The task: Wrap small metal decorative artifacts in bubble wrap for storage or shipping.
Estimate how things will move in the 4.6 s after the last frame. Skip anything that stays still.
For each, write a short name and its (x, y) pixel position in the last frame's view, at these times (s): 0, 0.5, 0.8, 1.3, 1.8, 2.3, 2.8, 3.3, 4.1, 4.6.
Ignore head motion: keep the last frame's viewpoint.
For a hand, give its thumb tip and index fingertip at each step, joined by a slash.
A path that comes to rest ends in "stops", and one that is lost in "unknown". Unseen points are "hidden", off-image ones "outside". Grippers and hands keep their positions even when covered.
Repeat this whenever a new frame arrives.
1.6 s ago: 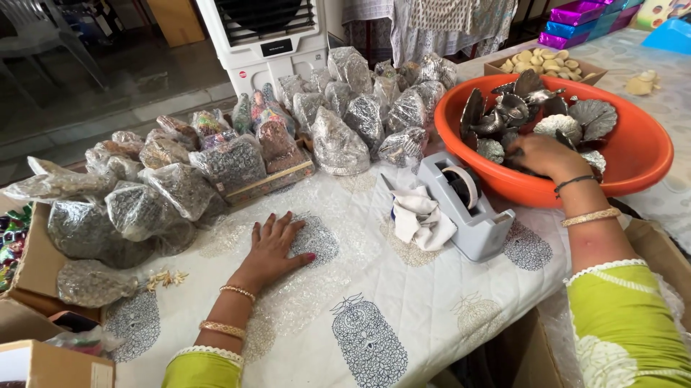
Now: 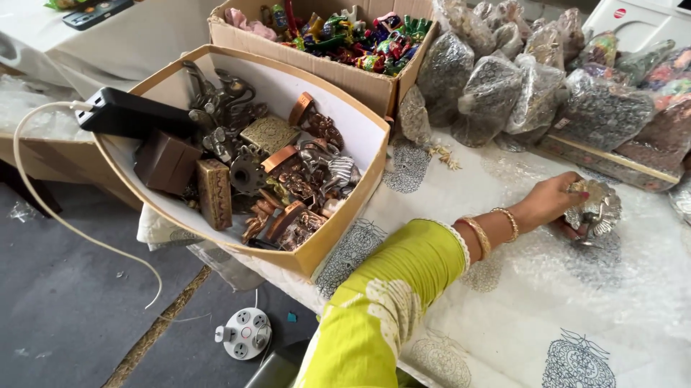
silver fan-shaped metal ornament: (593, 210) (594, 212) (603, 213) (602, 194) (585, 192) (566, 189) (594, 195) (606, 210) (551, 226) (550, 228)
white wiping cloth: hidden hidden hidden (573, 246) (627, 218) (659, 242) outside stops
clear bubble wrap sheet: (578, 253) (578, 253) (578, 253) (578, 253) (578, 253) (578, 253) (578, 253) (578, 253) (569, 228) (569, 225)
left hand: (591, 195)/(580, 179) (594, 196)/(585, 183) (600, 196)/(596, 189) (606, 182)/(606, 189) (585, 192)/(591, 180) (557, 165)/(560, 172) (579, 176)/(584, 176) (524, 245)/(558, 199) (550, 184)/(567, 180) (509, 176)/(528, 164)

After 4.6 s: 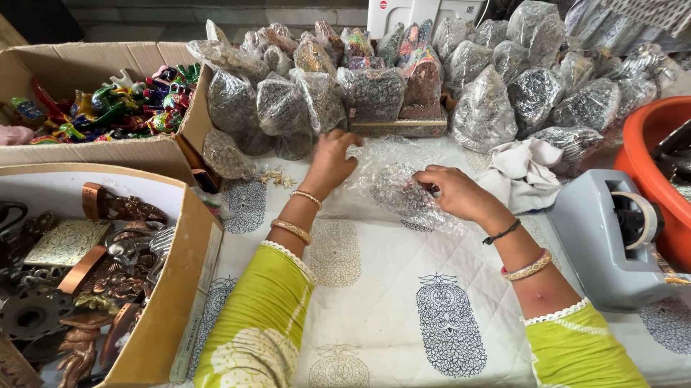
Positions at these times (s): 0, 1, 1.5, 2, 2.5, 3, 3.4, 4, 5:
silver fan-shaped metal ornament: (399, 189) (401, 183) (412, 186) (403, 180) (400, 174) (409, 189) (410, 190) (412, 189) (419, 189)
clear bubble wrap sheet: (397, 185) (403, 194) (416, 198) (418, 197) (424, 205) (420, 206) (419, 206) (418, 205) (429, 211)
left hand: (352, 161)/(360, 144) (386, 167)/(405, 141) (402, 204)/(417, 176) (421, 253)/(445, 222) (439, 209)/(452, 206) (410, 211)/(419, 178) (410, 213)/(422, 182) (411, 213)/(421, 183) (411, 209)/(423, 175)
right hand: (432, 198)/(412, 181) (424, 198)/(411, 177) (421, 199)/(420, 157) (433, 180)/(425, 186) (427, 196)/(432, 186) (420, 195)/(425, 185) (414, 157)/(421, 132) (423, 159)/(428, 148) (433, 193)/(428, 187)

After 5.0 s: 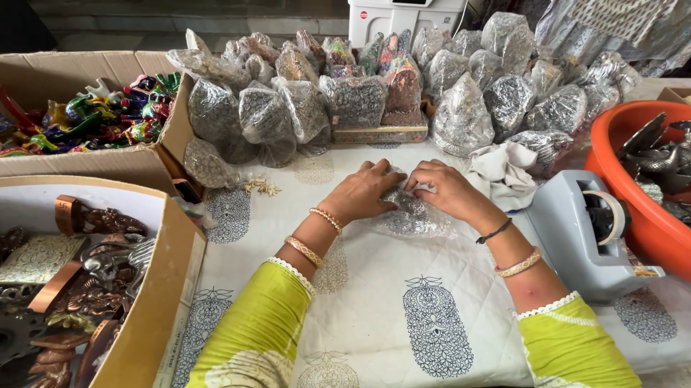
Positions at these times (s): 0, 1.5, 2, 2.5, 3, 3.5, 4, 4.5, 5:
silver fan-shaped metal ornament: (402, 192) (392, 193) (392, 185) (389, 187) (387, 188) (387, 188) (388, 189) (396, 192) (394, 195)
clear bubble wrap sheet: (412, 211) (408, 213) (406, 213) (387, 212) (390, 208) (389, 208) (400, 218) (410, 225) (412, 230)
left hand: (396, 212)/(405, 177) (381, 221)/(393, 191) (386, 230)/(383, 216) (329, 198)/(340, 186) (356, 204)/(369, 187) (358, 197)/(367, 184) (367, 189)/(373, 180) (391, 194)/(391, 185) (390, 204)/(391, 181)
right hand: (415, 195)/(411, 189) (409, 199)/(399, 186) (408, 200)/(396, 187) (410, 200)/(397, 187) (409, 200)/(397, 186) (409, 199)/(398, 186) (410, 201)/(396, 189) (411, 204)/(404, 193) (389, 207)/(405, 194)

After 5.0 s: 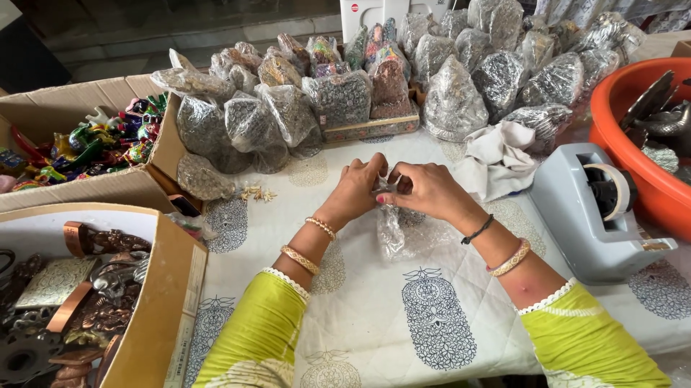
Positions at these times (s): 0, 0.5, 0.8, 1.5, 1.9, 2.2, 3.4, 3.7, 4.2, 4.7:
silver fan-shaped metal ornament: (387, 188) (386, 187) (383, 185) (387, 183) (385, 185) (387, 186) (393, 188) (393, 188) (397, 184) (410, 187)
clear bubble wrap sheet: (407, 221) (408, 222) (410, 222) (413, 220) (405, 202) (403, 201) (424, 197) (425, 197) (421, 196) (428, 206)
left hand: (385, 197)/(383, 173) (392, 201)/(396, 172) (393, 196)/(391, 174) (397, 189)/(394, 176) (396, 188)/(394, 178) (396, 189)/(393, 179) (404, 199)/(400, 183) (404, 198)/(399, 183) (405, 197)/(398, 169) (412, 195)/(410, 171)
right hand: (380, 201)/(396, 185) (401, 185)/(401, 178) (395, 196)/(400, 180) (406, 189)/(410, 174) (416, 231)/(412, 221) (408, 231)/(410, 221) (419, 178)/(418, 178) (437, 152)/(432, 156) (413, 179)/(418, 174) (411, 189)/(410, 170)

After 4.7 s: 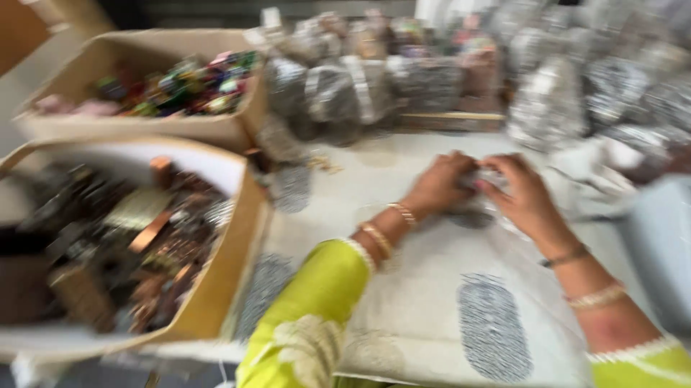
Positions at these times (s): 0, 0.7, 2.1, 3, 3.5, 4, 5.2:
silver fan-shaped metal ornament: (473, 183) (466, 172) (491, 176) (537, 168) hidden hidden hidden
clear bubble wrap sheet: (491, 205) (479, 197) (520, 214) (548, 214) (484, 198) (481, 198) (449, 204)
dark metal lion figurine: (76, 194) (76, 194) (76, 194) (76, 194) (76, 194) (76, 194) (99, 210)
left hand: (474, 192)/(476, 167) (480, 187)/(473, 145) (479, 201)/(489, 151) (491, 205)/(493, 184) (462, 223)/(471, 187) (456, 228)/(468, 185) (97, 208)/(69, 177)
right hand: (477, 185)/(480, 164) (496, 174)/(494, 166) (514, 184)/(519, 178) (580, 167)/(575, 159) unknown

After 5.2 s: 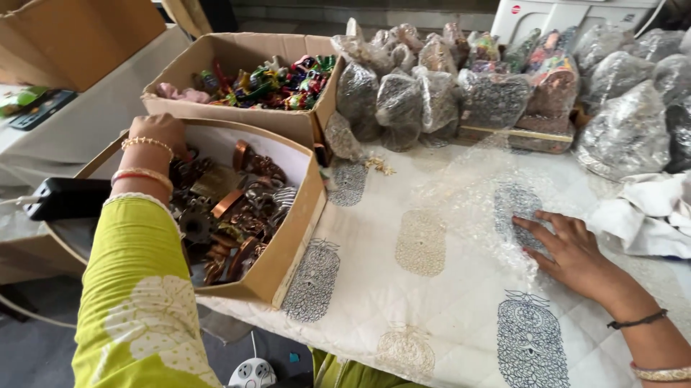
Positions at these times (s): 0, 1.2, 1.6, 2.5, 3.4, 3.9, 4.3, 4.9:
white wiping cloth: (648, 216) (648, 216) (648, 216) (656, 183) (488, 180) (518, 168) (524, 163) (605, 172)
dark metal lion figurine: (186, 167) (424, 55) (573, 139) (514, 174) (497, 165) (488, 160) (488, 161) (490, 145)
left hand: (190, 164)/(174, 134) (403, 44)/(389, 23) (555, 129)/(540, 130) (501, 162)/(501, 166) (469, 155)/(481, 156) (479, 146)/(486, 156) (495, 163)/(482, 148) (484, 147)/(466, 139)
right hand: (529, 258)/(514, 221) (507, 264)/(513, 214) (505, 261)/(515, 213) (670, 174)/(681, 165) (492, 178)/(490, 162) (522, 163)/(529, 147) (551, 159)/(529, 155) (615, 160)/(632, 140)

